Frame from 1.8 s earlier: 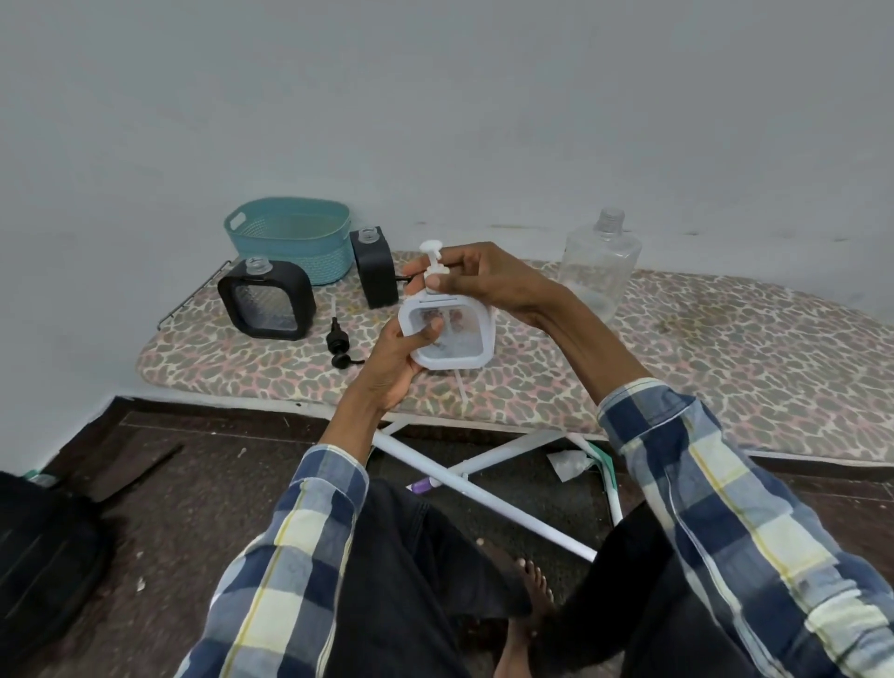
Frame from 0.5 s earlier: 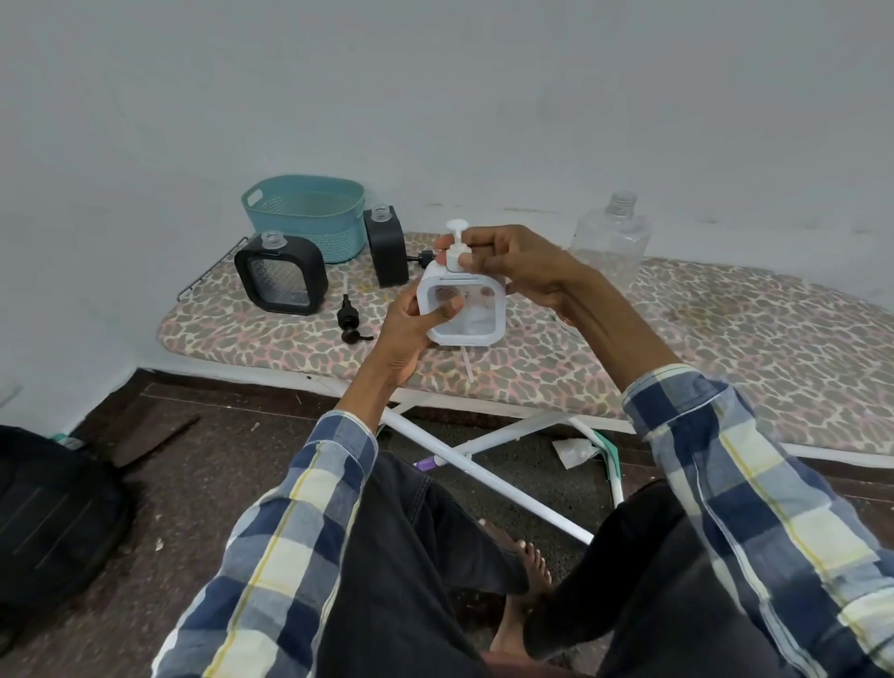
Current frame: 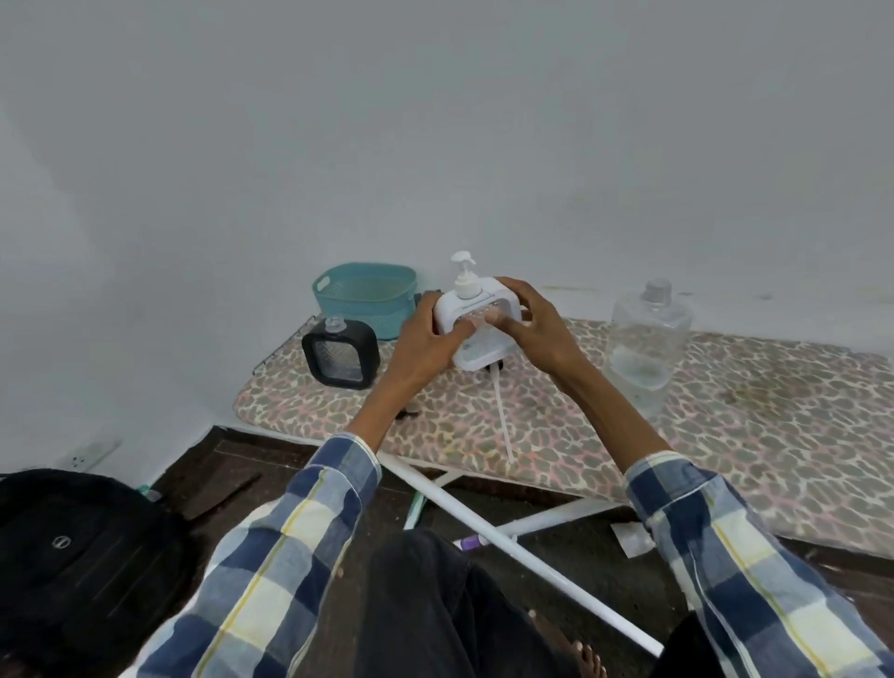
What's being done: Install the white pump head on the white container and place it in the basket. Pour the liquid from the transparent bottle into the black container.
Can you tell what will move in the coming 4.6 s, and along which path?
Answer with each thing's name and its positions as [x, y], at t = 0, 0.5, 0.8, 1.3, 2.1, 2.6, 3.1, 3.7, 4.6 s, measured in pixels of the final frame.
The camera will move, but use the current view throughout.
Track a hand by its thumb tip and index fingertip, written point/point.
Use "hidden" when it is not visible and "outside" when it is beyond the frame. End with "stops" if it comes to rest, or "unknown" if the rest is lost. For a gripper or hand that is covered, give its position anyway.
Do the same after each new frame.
white square dispenser container: [478, 324] [392, 252] [355, 246] [347, 272] [348, 289] stops
white pump head: [465, 273] [369, 203] [325, 204] [332, 234] [333, 263] stops
black square dispenser container: [435, 327] [435, 327] [435, 327] [435, 327] [435, 327] [435, 327] [435, 327] [436, 325] [536, 369]
left hand: [474, 318]/[458, 304] [391, 243]/[358, 241] [351, 238]/[319, 238] [346, 266]/[312, 261] [351, 291]/[310, 278] [349, 295]/[307, 278] [364, 264]/[335, 244] [455, 309]/[415, 319] [533, 354]/[518, 349]
right hand: [488, 309]/[492, 283] [526, 327]/[515, 326] [507, 340]/[509, 336] [510, 332]/[510, 341] [510, 332]/[510, 342] [509, 331]/[510, 344] [509, 329]/[509, 338] [537, 365]/[530, 363] [631, 374]/[702, 356]

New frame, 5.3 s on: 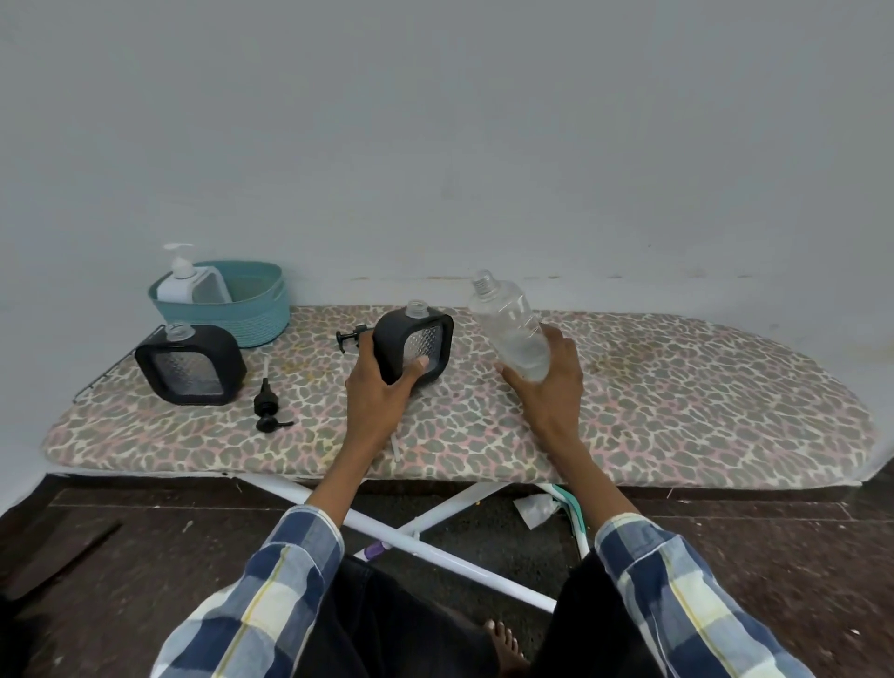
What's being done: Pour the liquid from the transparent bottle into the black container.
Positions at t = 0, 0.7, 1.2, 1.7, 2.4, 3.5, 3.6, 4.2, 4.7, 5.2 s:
transparent plastic bottle: [511, 328] [504, 328] [493, 333] [501, 328] [505, 329] [511, 318] [511, 316] [514, 312] stops
right hand: [501, 362]/[540, 328] [522, 355]/[536, 321] [515, 359]/[529, 322] [521, 354]/[536, 317] [531, 360]/[541, 318] [539, 346]/[542, 299] [539, 346]/[543, 297] [549, 334]/[544, 288] stops

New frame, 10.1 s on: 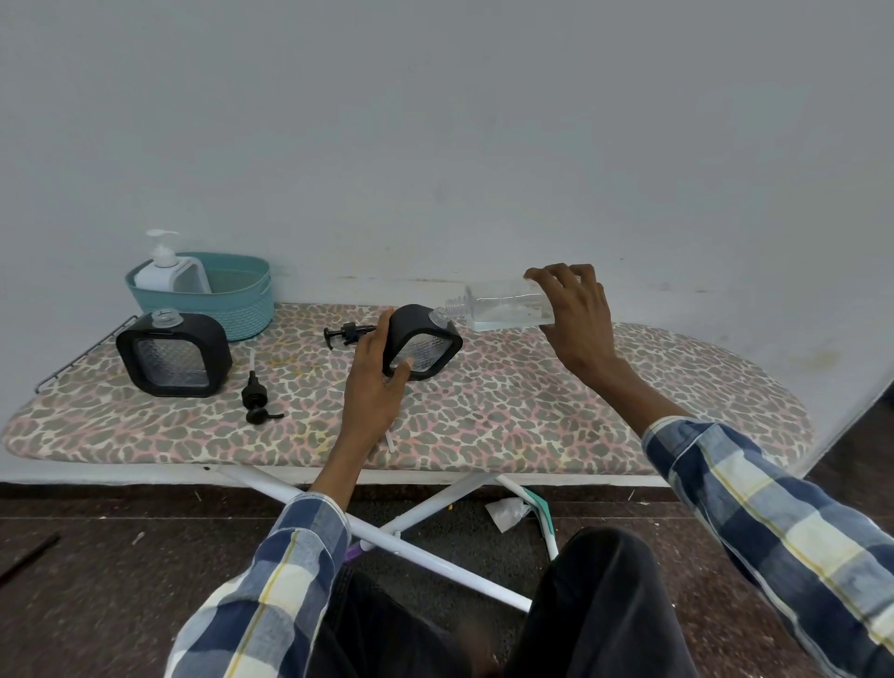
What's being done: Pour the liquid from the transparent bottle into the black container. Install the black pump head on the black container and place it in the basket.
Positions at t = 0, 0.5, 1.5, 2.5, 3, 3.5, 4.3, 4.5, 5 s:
transparent plastic bottle: [504, 305] [504, 304] [540, 317] stops
black pump head: [351, 330] [351, 330] [351, 330] [351, 330] [351, 330] [353, 330] [393, 261] [399, 262] [409, 240]
left hand: [403, 359]/[385, 309] [405, 358]/[385, 310] [401, 357]/[376, 328] [416, 360]/[393, 345] [346, 339]/[354, 347] [340, 334]/[345, 327] [388, 256]/[400, 247] [395, 245]/[403, 243] [409, 212]/[403, 224]
right hand: [545, 329]/[534, 279] [545, 330]/[535, 279] [503, 348]/[543, 327] [501, 357]/[536, 345] [478, 325]/[467, 334] [464, 331]/[455, 337] [437, 351]/[458, 326] [436, 350]/[455, 330] [436, 350]/[450, 332]

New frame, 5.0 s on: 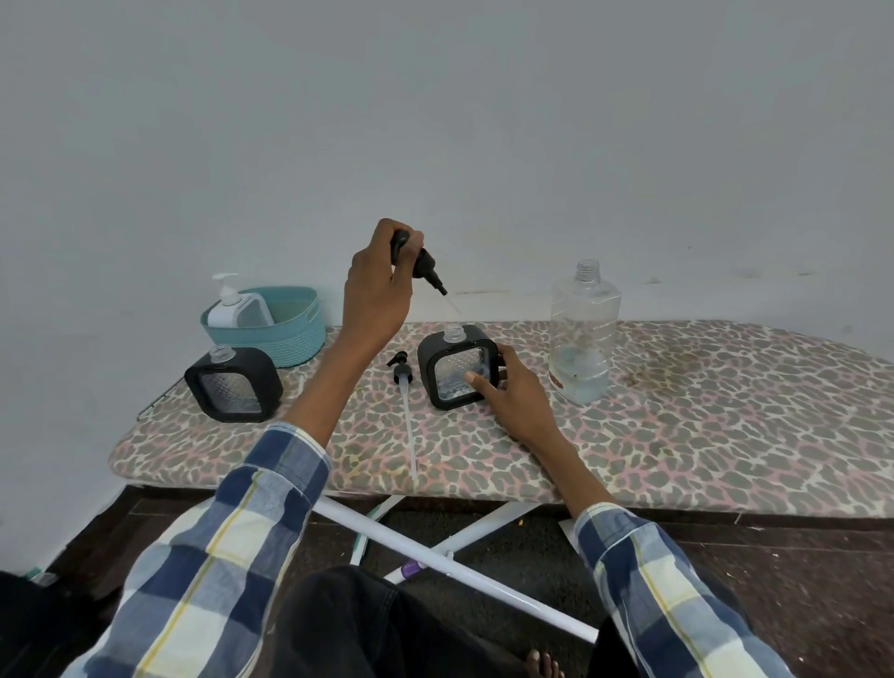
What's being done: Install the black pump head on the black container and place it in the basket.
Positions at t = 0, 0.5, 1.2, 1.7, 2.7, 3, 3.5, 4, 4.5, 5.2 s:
black pump head: [419, 261] [422, 274] [449, 317] stops
left hand: [412, 235]/[412, 247] [424, 246]/[418, 265] [463, 322]/[451, 315] [465, 330]/[460, 317] [452, 329]/[462, 312] [439, 327]/[446, 329] [437, 330]/[445, 321] [466, 328]/[460, 317] [470, 328]/[457, 326] [473, 333]/[453, 323]

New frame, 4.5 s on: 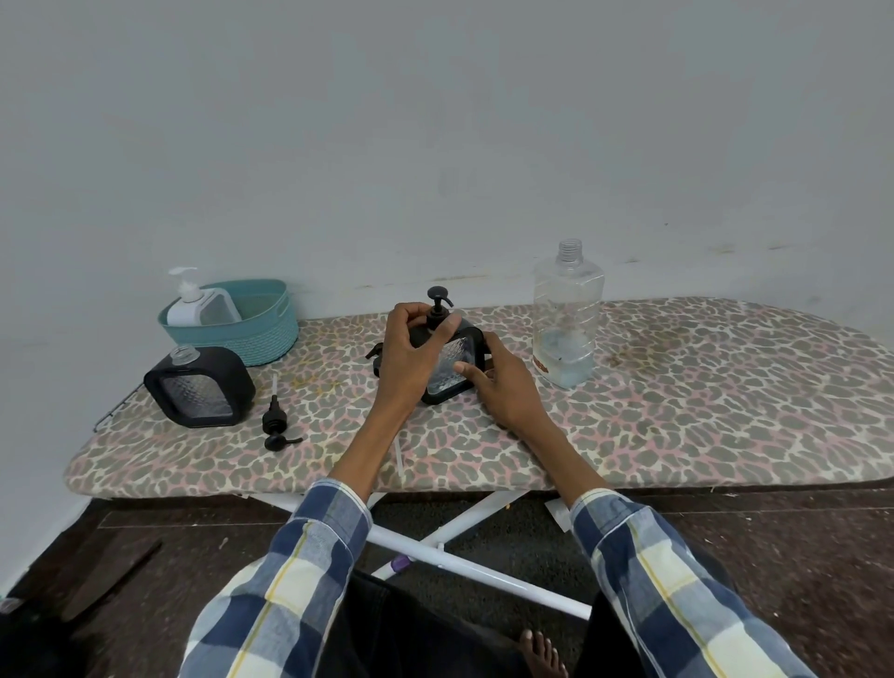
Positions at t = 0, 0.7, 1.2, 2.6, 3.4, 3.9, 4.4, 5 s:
black square dispenser container: [451, 361] [450, 361] [451, 334] [485, 345] [467, 336] [458, 340] [395, 344] [219, 275]
black pump head: [439, 306] [435, 305] [410, 281] [461, 287] [408, 293] [393, 314] [358, 293] [198, 224]
left hand: [453, 315]/[438, 314] [456, 320]/[434, 311] [439, 282]/[425, 292] [485, 302]/[475, 294] [433, 301]/[429, 301] [456, 303]/[441, 338] [389, 332]/[368, 317] [221, 271]/[185, 257]
right hand: [457, 359]/[468, 338] [455, 359]/[467, 335] [424, 389]/[473, 314] [495, 321]/[445, 346] [476, 324]/[455, 329] [444, 363]/[467, 322] [428, 383]/[417, 321] [415, 357]/[399, 353]

